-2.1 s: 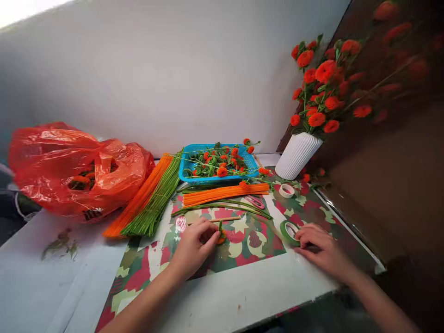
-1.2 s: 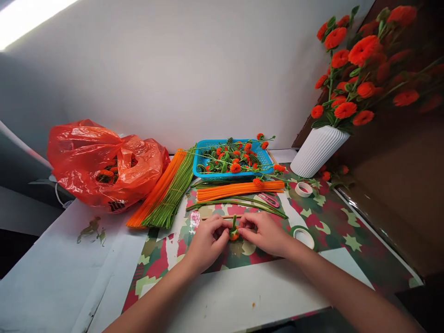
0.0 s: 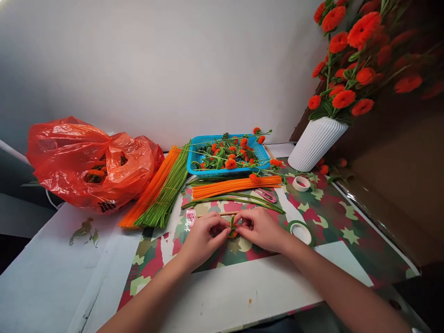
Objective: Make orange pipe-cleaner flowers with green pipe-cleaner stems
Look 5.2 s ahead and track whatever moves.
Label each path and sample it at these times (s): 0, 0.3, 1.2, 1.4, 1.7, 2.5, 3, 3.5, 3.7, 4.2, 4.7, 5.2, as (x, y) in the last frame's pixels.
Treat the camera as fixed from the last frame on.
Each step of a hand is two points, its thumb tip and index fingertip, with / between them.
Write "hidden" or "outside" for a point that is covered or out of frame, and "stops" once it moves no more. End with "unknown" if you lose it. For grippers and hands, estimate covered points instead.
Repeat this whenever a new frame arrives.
orange pipe-cleaner flower with green stem: (232, 230) (231, 231) (234, 243) (234, 241) (235, 232) (235, 227) (233, 224) (232, 221) (232, 218) (232, 232) (231, 220) (229, 224)
left hand: (229, 228)/(231, 231) (227, 229)/(228, 233) (236, 235)/(229, 242) (235, 233)/(231, 238) (236, 225)/(232, 221) (234, 225)/(227, 217) (236, 225)/(230, 214) (235, 228)/(231, 216) (235, 226)/(235, 226) (234, 222)/(229, 224) (236, 224)/(232, 217) (235, 225)/(234, 226)
right hand: (239, 228)/(234, 229) (236, 230)/(235, 232) (232, 239)/(234, 241) (232, 235)/(234, 239) (235, 225)/(238, 229) (238, 224)/(247, 214) (239, 221)/(247, 214) (239, 221)/(246, 220) (238, 220)/(246, 217) (234, 226)/(240, 215) (237, 218)/(237, 207) (238, 223)/(231, 216)

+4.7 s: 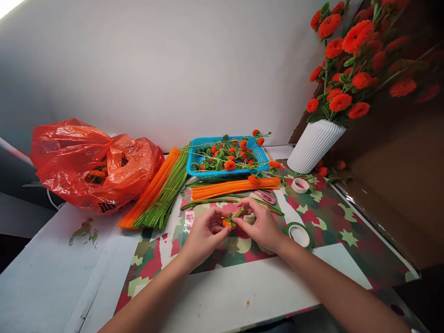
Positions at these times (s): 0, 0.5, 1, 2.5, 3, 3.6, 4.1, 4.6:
orange pipe-cleaner flower with green stem: (230, 221) (228, 225) (228, 225) (230, 245) (230, 226) (229, 232) (231, 228) (231, 240)
left hand: (234, 225)/(230, 219) (233, 227)/(232, 227) (230, 227)/(231, 225) (236, 240)/(231, 242) (238, 233)/(229, 223) (232, 216)/(238, 229) (237, 234)/(237, 221) (234, 232)/(228, 238)
right hand: (236, 219)/(236, 209) (236, 225)/(229, 217) (237, 225)/(225, 218) (232, 237)/(232, 240) (237, 223)/(237, 226) (235, 226)/(231, 226) (235, 222)/(239, 228) (232, 231)/(232, 236)

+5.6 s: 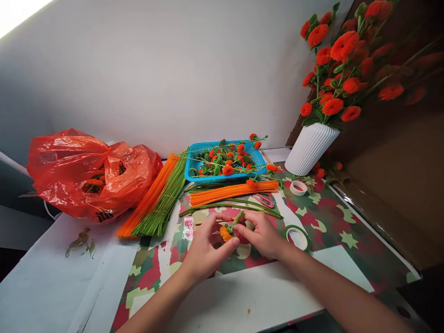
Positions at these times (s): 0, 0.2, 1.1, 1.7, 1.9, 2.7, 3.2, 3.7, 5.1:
orange pipe-cleaner flower with green stem: (227, 232) (225, 234) (225, 250) (228, 245) (229, 246) (222, 236) (229, 247) (233, 227) (232, 254)
thin wooden stick: (200, 225) (200, 225) (220, 227) (220, 220) stops
left hand: (238, 235)/(232, 224) (232, 233)/(232, 234) (229, 245)/(231, 246) (231, 234)/(227, 239) (233, 236)/(228, 242) (230, 235)/(231, 237) (234, 237)/(235, 242) (229, 233)/(232, 234) (236, 244)/(232, 251)
right hand: (234, 225)/(235, 232) (234, 227)/(237, 234) (233, 239)/(224, 227) (231, 233)/(231, 236) (232, 231)/(229, 237) (237, 227)/(246, 236) (236, 233)/(235, 240) (238, 226)/(235, 232) (237, 236)/(235, 241)

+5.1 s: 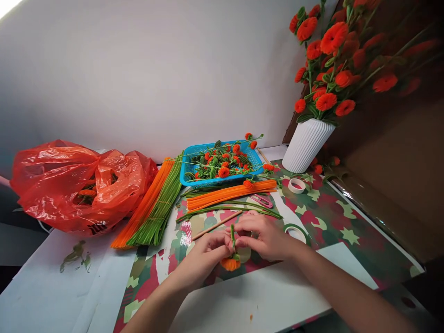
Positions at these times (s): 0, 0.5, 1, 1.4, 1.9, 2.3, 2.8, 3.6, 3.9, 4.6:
orange pipe-cleaner flower with green stem: (231, 260) (236, 262) (229, 254) (234, 258) (232, 254) (234, 261) (238, 270) (237, 274) (233, 262) hidden
left hand: (235, 249)/(231, 257) (238, 250)/(236, 255) (237, 238)/(240, 252) (240, 244)/(237, 256) (238, 237)/(240, 246) (241, 246)/(238, 258) (246, 255)/(242, 265) (247, 255)/(246, 272) (243, 243)/(243, 254) (240, 242)/(239, 253)
right hand: (235, 241)/(234, 245) (238, 242)/(227, 219) (237, 240)/(239, 241) (237, 243)/(234, 244) (237, 239)/(237, 244) (238, 244)/(232, 239) (238, 246)/(239, 247) (240, 250)/(241, 249) (239, 243)/(238, 243) (238, 238)/(241, 243)

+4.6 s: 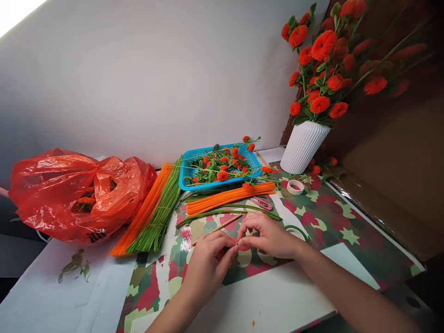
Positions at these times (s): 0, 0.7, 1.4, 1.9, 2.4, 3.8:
orange pipe-cleaner flower with green stem: hidden hidden (220, 258) (220, 278) (219, 235) (215, 219)
left hand: (240, 245)/(240, 257) (242, 248)/(237, 259) (243, 255)/(237, 261) (239, 258)/(236, 275) (229, 240)/(232, 228) (232, 235)/(235, 230)
right hand: (238, 242)/(241, 246) (239, 246)/(238, 248) (242, 245)/(241, 247) (242, 253)/(243, 255) (238, 230)/(243, 235) (232, 237)/(237, 247)

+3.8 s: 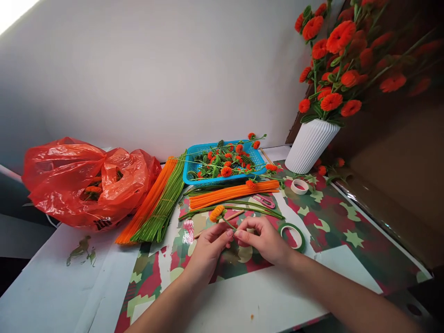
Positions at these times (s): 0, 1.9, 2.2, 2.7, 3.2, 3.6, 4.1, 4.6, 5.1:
orange pipe-cleaner flower with green stem: (218, 214) (215, 227) (212, 218) (206, 219) (211, 223) (212, 234) (205, 230) (205, 226) (200, 220)
left hand: (234, 230)/(237, 226) (231, 234)/(225, 236) (231, 227)/(228, 229) (230, 226)/(227, 229) (234, 235)/(228, 237) (233, 237)/(231, 238) (226, 230)/(224, 231) (220, 226)/(217, 229) (218, 222)/(216, 225)
right hand: (234, 232)/(239, 242) (230, 237)/(233, 237) (234, 233)/(237, 239) (236, 232)/(234, 228) (238, 231)/(236, 236) (237, 231)/(236, 237) (239, 228)/(238, 233) (239, 234)/(238, 239) (234, 246)/(229, 233)

